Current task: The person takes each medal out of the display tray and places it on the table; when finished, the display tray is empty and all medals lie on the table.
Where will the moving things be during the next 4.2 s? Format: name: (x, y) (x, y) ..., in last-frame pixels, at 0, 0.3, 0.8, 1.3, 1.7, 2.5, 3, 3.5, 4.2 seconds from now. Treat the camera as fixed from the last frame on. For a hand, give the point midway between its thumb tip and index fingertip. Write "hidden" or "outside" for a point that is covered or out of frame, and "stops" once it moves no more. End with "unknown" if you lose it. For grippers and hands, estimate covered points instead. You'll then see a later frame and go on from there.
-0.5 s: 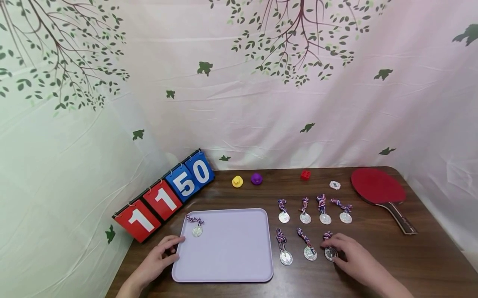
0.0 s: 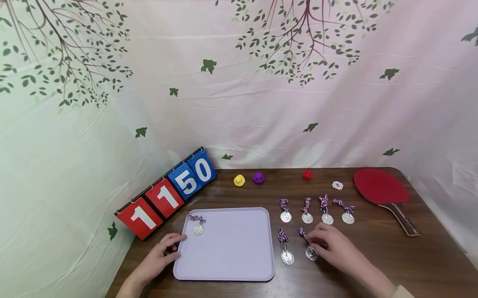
silver medal with striped ribbon: (198, 228) (198, 228) (198, 228) (198, 228) (199, 228) (206, 227) (217, 232) (256, 229) (337, 238)
right hand: (314, 245) (280, 238) (228, 240) (199, 231) (200, 232) (206, 230) (218, 231) (259, 229) (340, 236)

